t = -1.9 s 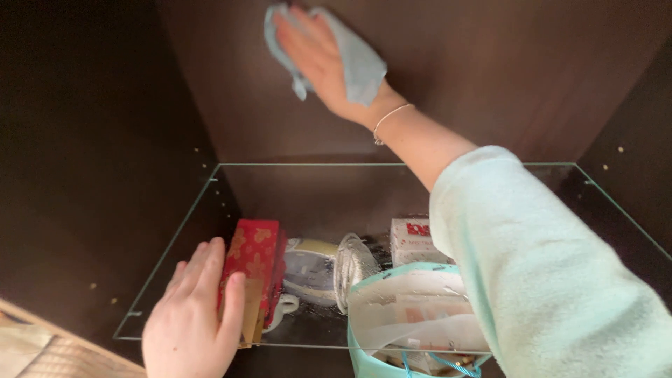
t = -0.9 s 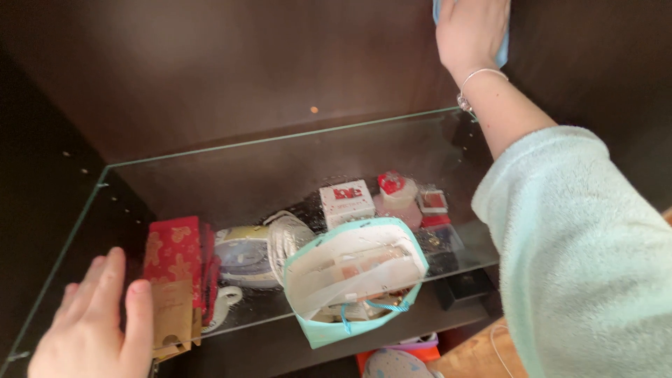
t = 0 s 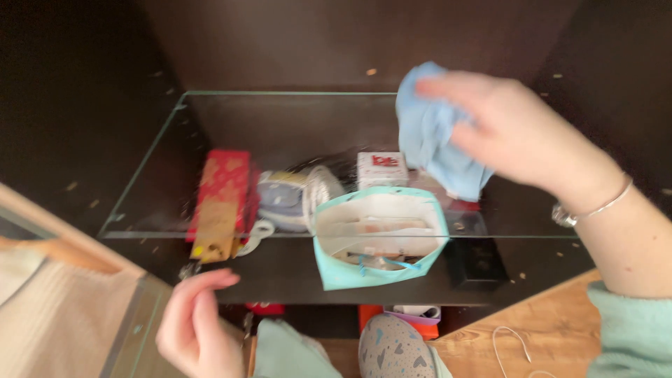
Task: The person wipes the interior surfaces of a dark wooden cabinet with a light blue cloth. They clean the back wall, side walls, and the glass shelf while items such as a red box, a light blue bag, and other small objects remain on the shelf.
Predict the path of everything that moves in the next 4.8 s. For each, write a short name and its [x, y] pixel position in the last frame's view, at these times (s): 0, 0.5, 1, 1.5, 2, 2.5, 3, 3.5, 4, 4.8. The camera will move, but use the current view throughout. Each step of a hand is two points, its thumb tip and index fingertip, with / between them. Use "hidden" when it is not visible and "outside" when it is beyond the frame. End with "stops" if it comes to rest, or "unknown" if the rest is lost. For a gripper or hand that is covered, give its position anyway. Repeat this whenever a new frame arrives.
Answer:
light blue cloth: [439, 131] [331, 159] [373, 131] [252, 181] [313, 102] [237, 167] [285, 103] [184, 189] [180, 191] [273, 105]
left hand: [207, 288]/[231, 270] [223, 235]/[244, 211] [225, 233]/[237, 203] [227, 233]/[239, 206] [220, 234]/[232, 200] [222, 235]/[236, 204] [222, 235]/[238, 202] [228, 226]/[241, 202] [228, 221]/[239, 203] [173, 226]/[187, 198]
right hand: [459, 129]/[419, 90] [316, 183]/[311, 143] [364, 143]/[345, 113] [253, 224]/[208, 196] [285, 118]/[272, 89] [233, 205]/[189, 181] [252, 119]/[242, 90] [151, 230]/[133, 194] [154, 230]/[156, 199] [242, 125]/[237, 92]

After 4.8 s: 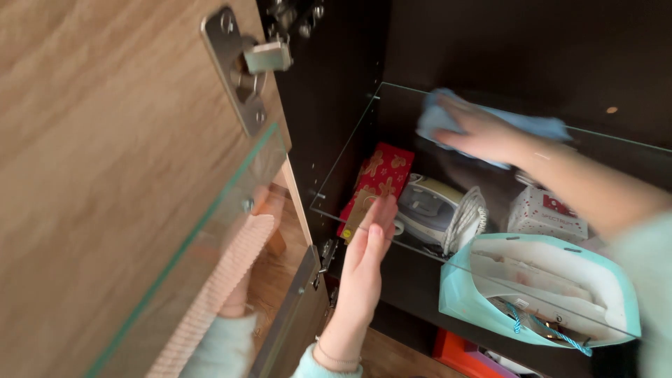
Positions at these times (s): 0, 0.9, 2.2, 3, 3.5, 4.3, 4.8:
light blue cloth: [472, 126] [434, 126] [451, 115] outside outside [617, 235] outside
left hand: [376, 228]/[378, 198] [365, 219]/[367, 190] [368, 225]/[372, 198] [403, 237]/[402, 212] [421, 243]/[427, 218] [411, 239]/[425, 218] [415, 242]/[427, 219]
right hand: [435, 137]/[436, 100] [399, 148]/[392, 111] [418, 127]/[419, 93] outside outside [543, 222]/[573, 185] [613, 328]/[637, 272]

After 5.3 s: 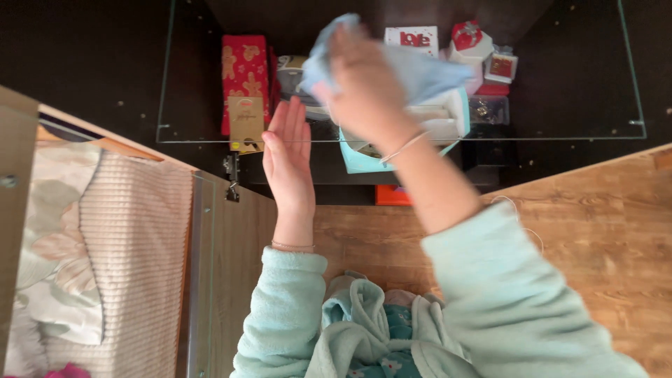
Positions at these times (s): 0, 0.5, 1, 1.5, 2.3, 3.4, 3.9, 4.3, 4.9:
light blue cloth: [376, 68] [436, 122] [610, 136] [511, 228] [484, 113] [565, 1] [546, 3] [544, 51] [573, 102]
left hand: [264, 133]/[282, 105] [266, 137]/[281, 106] [268, 136]/[283, 107] [435, 228]/[446, 201] [557, 90]/[520, 98] outside [550, 29]/[569, 24] [554, 95]/[594, 96] [573, 168]/[589, 183]
right hand: [318, 87]/[335, 37] [414, 133]/[383, 115] [592, 158]/[584, 106] [601, 199]/[549, 180] outside outside outside outside outside

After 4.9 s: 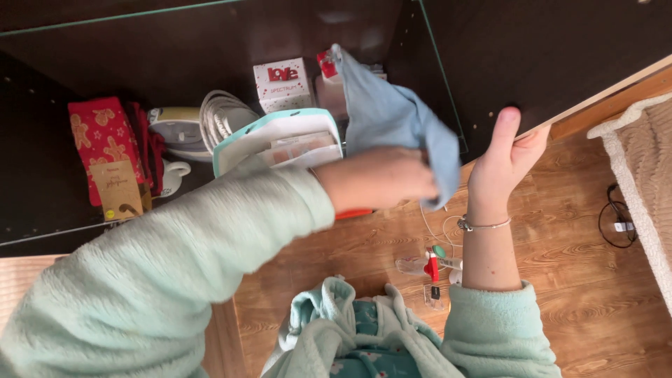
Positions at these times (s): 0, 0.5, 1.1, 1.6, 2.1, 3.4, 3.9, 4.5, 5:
light blue cloth: [397, 128] [312, 91] [373, 121] [388, 68] [400, 26] [389, 93] [392, 15] [368, 22] outside
left hand: [413, 187]/[426, 200] [264, 69]/[250, 68] [378, 147]/[399, 102] [358, 38]/[367, 35] [423, 49]/[429, 9] [257, 234]/[284, 219] [174, 215]/[195, 179] [163, 218]/[176, 180] [178, 216]/[172, 179]
right hand: [511, 112]/[521, 92] [513, 114]/[526, 100] [515, 114]/[530, 96] [511, 117]/[525, 104] [511, 112]/[525, 97] [368, 125]/[397, 79] [346, 22]/[397, 7] [373, 45]/[385, 19] [365, 11]/outside

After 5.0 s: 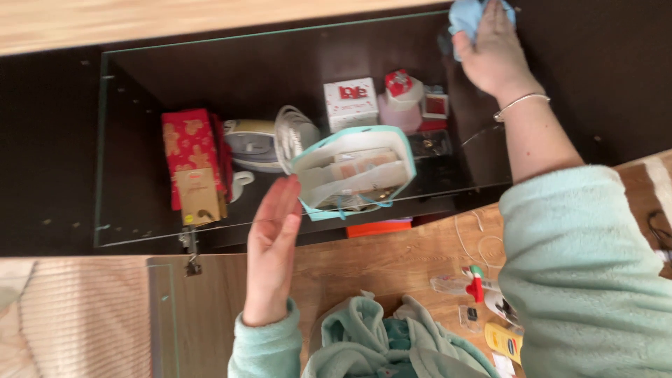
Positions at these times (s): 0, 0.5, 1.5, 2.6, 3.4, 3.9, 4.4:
light blue cloth: [479, 19] [369, 158] [444, 114] [415, 46] [394, 83] [314, 181] [379, 76]
left hand: [295, 215]/[282, 180] [291, 213]/[279, 177] [289, 213]/[281, 179] [245, 220]/[244, 191] [245, 216]/[251, 187] [245, 213]/[252, 186] [246, 214]/[257, 189]
right hand: [459, 32]/[493, 4] [380, 181]/[363, 139] [444, 138]/[444, 94] [389, 63]/[390, 29] [383, 109]/[372, 72] [313, 207]/[291, 172] [353, 103]/[355, 64]

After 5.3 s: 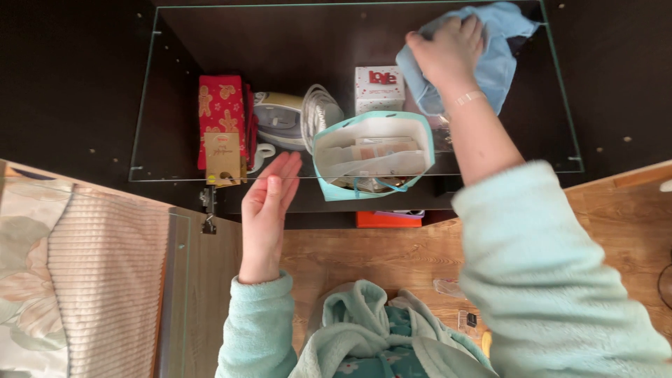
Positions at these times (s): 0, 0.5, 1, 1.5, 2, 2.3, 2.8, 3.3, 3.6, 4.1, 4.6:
light blue cloth: [464, 58] [396, 59] [429, 112] [348, 153] [325, 75] [396, 124] [251, 117] [307, 53] [223, 40] [212, 55] [181, 151]
left hand: [275, 176]/[285, 156] [275, 174]/[287, 156] [275, 174]/[287, 155] [274, 176]/[282, 154] [273, 175]/[286, 155] [225, 183]/[246, 165] [208, 181]/[228, 172] [206, 181]/[226, 169] [202, 180]/[226, 168] [199, 180]/[225, 167] [241, 184]/[251, 176]
right hand: [408, 33]/[450, 25] [427, 38]/[416, 15] [423, 113]/[398, 105] [330, 168]/[304, 142] [310, 94]/[299, 62] [375, 132]/[359, 101] [237, 131]/[213, 103] [279, 63]/[264, 29] [183, 46]/[173, 20] [163, 60]/[152, 39] [156, 180]/[135, 176]

